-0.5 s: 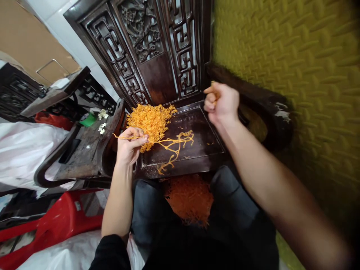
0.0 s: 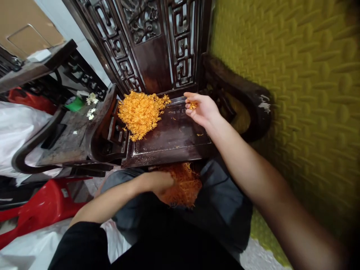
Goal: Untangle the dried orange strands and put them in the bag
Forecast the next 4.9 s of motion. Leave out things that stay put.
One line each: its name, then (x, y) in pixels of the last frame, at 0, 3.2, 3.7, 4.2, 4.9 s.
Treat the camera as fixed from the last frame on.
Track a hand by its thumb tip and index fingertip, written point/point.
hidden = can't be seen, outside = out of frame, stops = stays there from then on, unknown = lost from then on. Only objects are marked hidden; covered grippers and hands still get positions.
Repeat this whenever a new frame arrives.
tangled clump of dried orange strands: (141, 113) (141, 113) (141, 113) (141, 113) (150, 124)
right hand: (187, 101)/(186, 95) (146, 158)/(138, 155) (153, 121)/(151, 122) (186, 97)/(183, 99) (141, 100)/(141, 99)

